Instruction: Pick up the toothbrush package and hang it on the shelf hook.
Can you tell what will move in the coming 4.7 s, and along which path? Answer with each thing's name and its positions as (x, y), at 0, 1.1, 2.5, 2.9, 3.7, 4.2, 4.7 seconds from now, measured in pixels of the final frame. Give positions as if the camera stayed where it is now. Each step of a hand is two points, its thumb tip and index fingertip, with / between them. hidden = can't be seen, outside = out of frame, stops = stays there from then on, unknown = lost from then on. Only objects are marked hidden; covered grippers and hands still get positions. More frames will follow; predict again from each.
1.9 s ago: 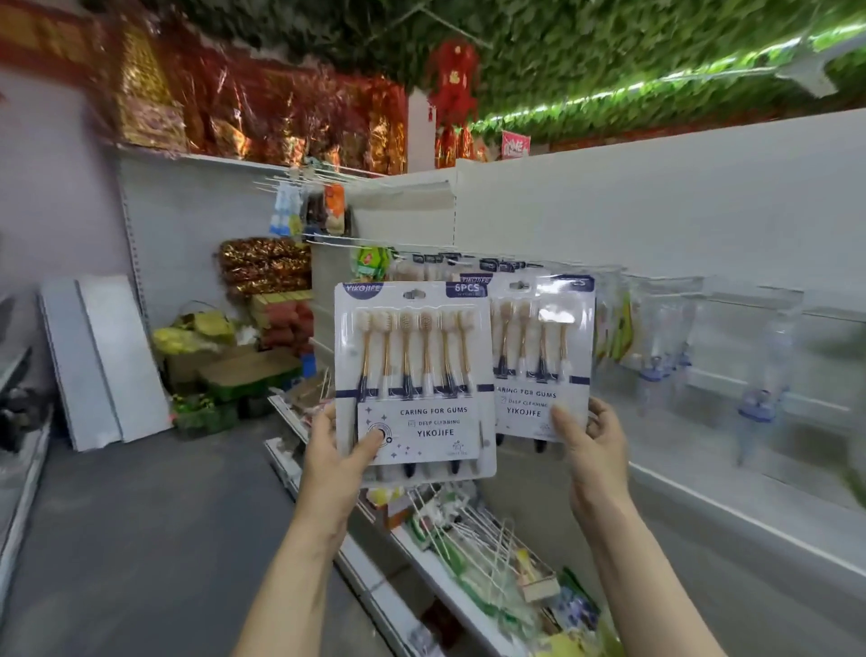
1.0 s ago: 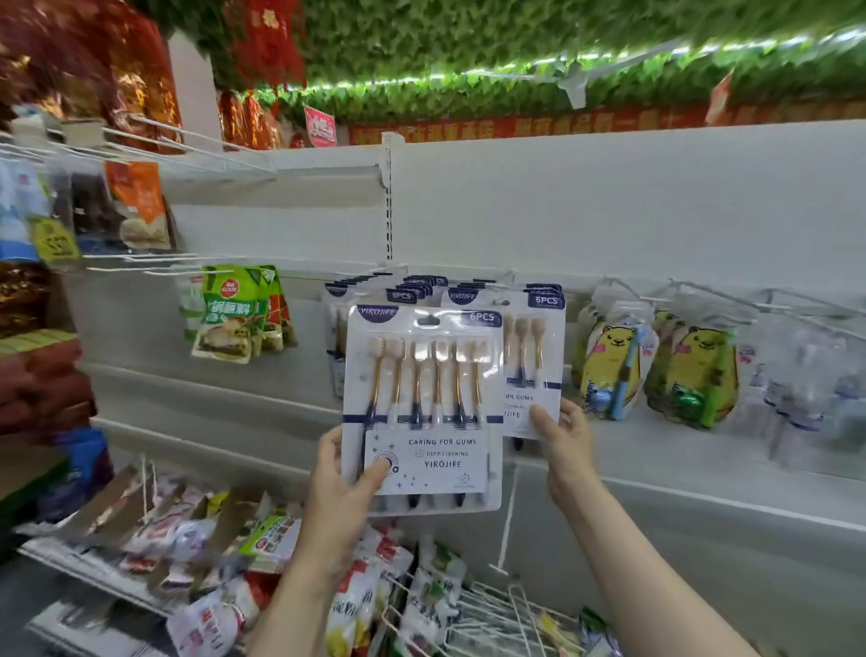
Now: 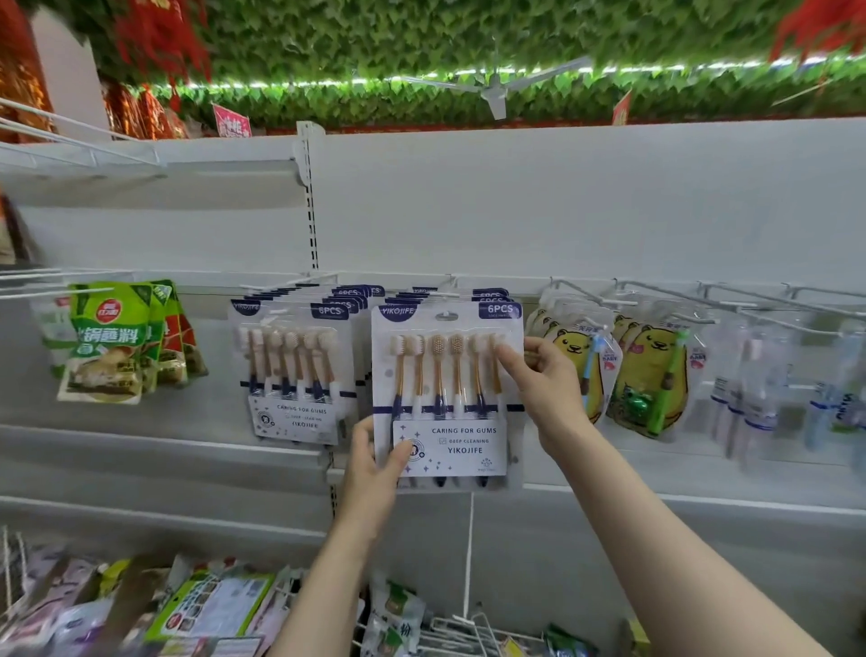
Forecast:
left hand: (411, 444)/(393, 418) (669, 585)/(626, 517) outside outside outside outside outside
right hand: (501, 342)/(507, 341) (775, 577)/(751, 520) outside outside outside outside outside

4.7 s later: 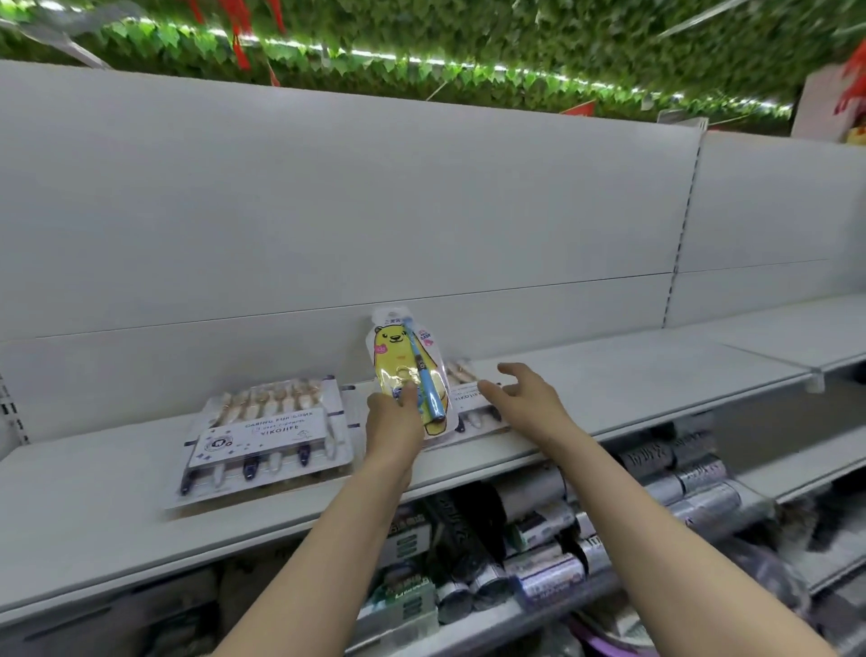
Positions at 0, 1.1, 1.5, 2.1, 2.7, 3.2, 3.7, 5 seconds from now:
yellow bear children's toothbrush pack: (410, 373) (375, 431) outside hidden hidden hidden hidden hidden
white six-pack of toothbrushes: (470, 400) (465, 419) outside hidden hidden hidden hidden hidden
left hand: (402, 382)/(400, 398) (368, 485)/(372, 480) unknown
right hand: (482, 381)/(498, 367) (511, 487)/(515, 464) outside unknown

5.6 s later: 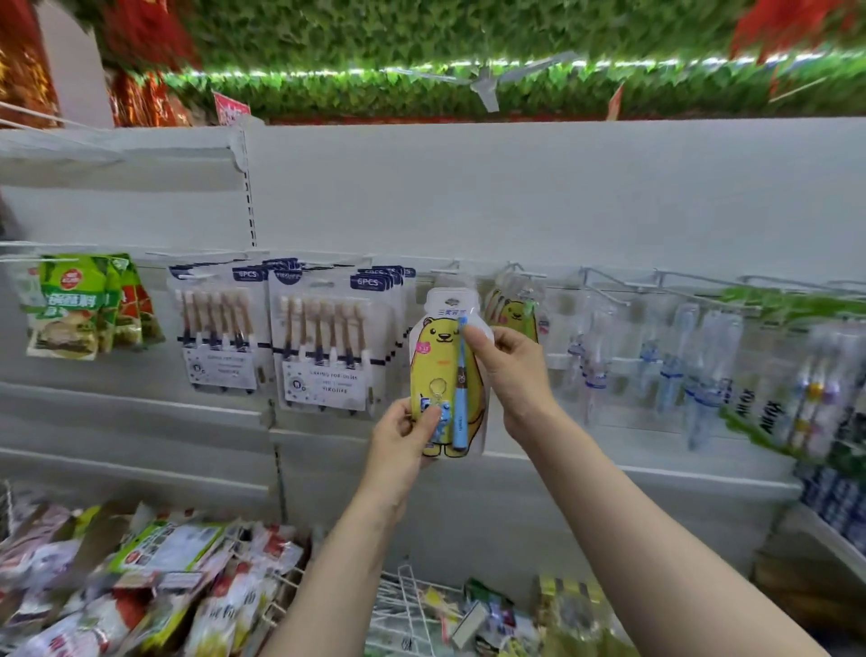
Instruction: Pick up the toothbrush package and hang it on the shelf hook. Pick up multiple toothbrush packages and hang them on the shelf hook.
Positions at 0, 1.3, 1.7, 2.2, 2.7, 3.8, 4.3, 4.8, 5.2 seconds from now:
yellow bear children's toothbrush pack: (448, 375) (445, 348) (442, 339) stops
left hand: (439, 408)/(438, 407) (435, 380)/(431, 378) (470, 458)/(457, 467) outside/(830, 461) outside outside outside outside outside
right hand: (464, 329)/(468, 342) (451, 315)/(459, 320) (500, 398)/(514, 399) outside outside outside outside outside outside

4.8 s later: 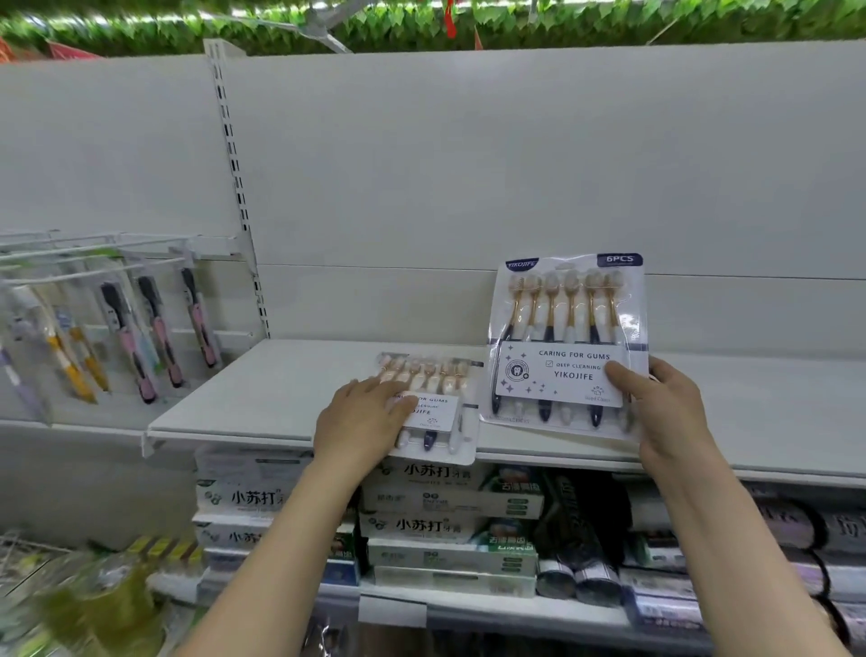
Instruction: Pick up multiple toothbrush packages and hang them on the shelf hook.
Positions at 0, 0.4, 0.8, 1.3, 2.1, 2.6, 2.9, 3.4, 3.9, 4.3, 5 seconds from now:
white six-pack of toothbrushes: (566, 347) (556, 352) (561, 362) (555, 367) (166, 406) outside outside outside outside outside hidden
white six-pack of toothbrushes: (426, 408) (410, 412) (399, 417) (383, 435) outside outside outside outside outside outside outside
left hand: (409, 393)/(401, 376) (401, 405)/(341, 393) (397, 418)/(316, 397) (361, 445)/(265, 416) outside outside outside outside outside outside outside
right hand: (606, 366)/(610, 355) (598, 371)/(601, 362) (606, 381)/(608, 370) (593, 389)/(596, 375) (156, 479)/(182, 455) outside outside outside outside outside outside

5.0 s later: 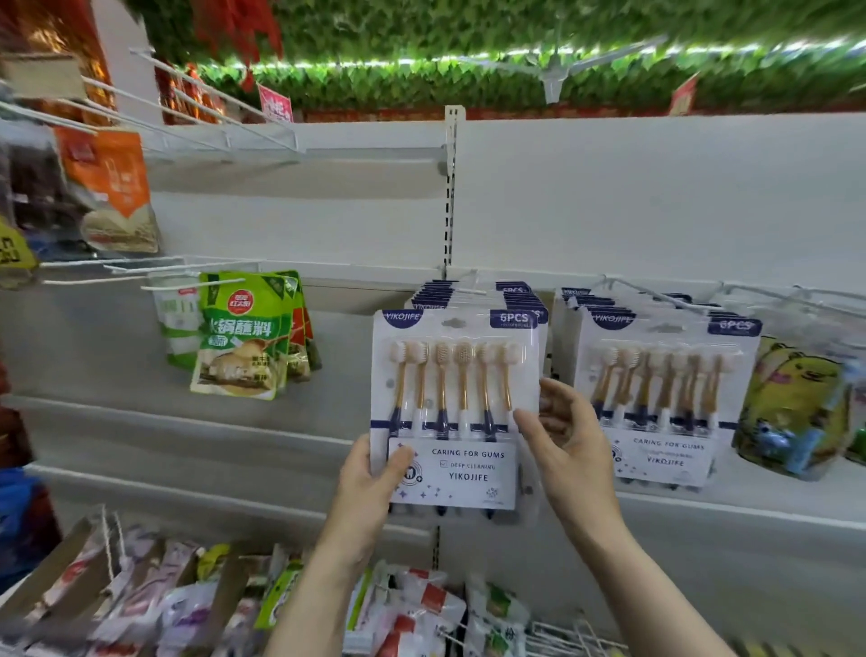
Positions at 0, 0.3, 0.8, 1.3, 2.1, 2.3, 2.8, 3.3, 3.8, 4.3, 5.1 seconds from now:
white six-pack of toothbrushes: (455, 410) (470, 398) (478, 393) (468, 395) (469, 395) (474, 380) stops
left hand: (411, 448)/(406, 430) (425, 430)/(419, 412) (434, 426)/(428, 414) (465, 336)/(450, 253) (468, 338)/(476, 294) (460, 280)/(471, 275) (473, 270)/(478, 278) (477, 269)/(490, 278) (478, 261)/(480, 273) (523, 202)/(509, 230) (676, 317)/(655, 293)
right hand: (518, 412)/(538, 381) (520, 406)/(544, 374) (517, 401)/(544, 376) (486, 346)/(502, 264) (480, 341)/(482, 292) (501, 260)/(497, 258) (481, 273)/(487, 277) (487, 276)/(486, 282) (478, 266)/(486, 271) (519, 221)/(529, 222) (713, 312)/(689, 276)

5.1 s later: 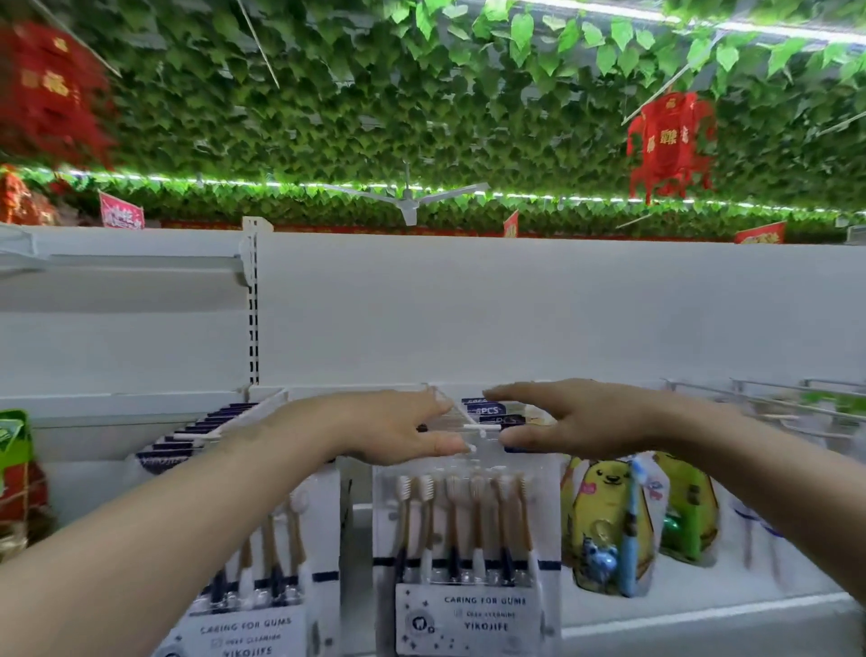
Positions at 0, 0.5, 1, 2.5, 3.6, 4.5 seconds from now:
white six-pack of toothbrushes: (467, 542) (475, 542) (462, 541) (463, 523) stops
left hand: (466, 439)/(454, 408) (463, 467)/(464, 406) (452, 453)/(453, 400) (457, 380)/(439, 408) (442, 365)/(447, 392) (457, 378)/(454, 408)
right hand: (497, 430)/(480, 388) (481, 466)/(460, 404) (476, 473)/(457, 403) (463, 382)/(456, 392) (493, 365)/(476, 377) (483, 390)/(468, 408)

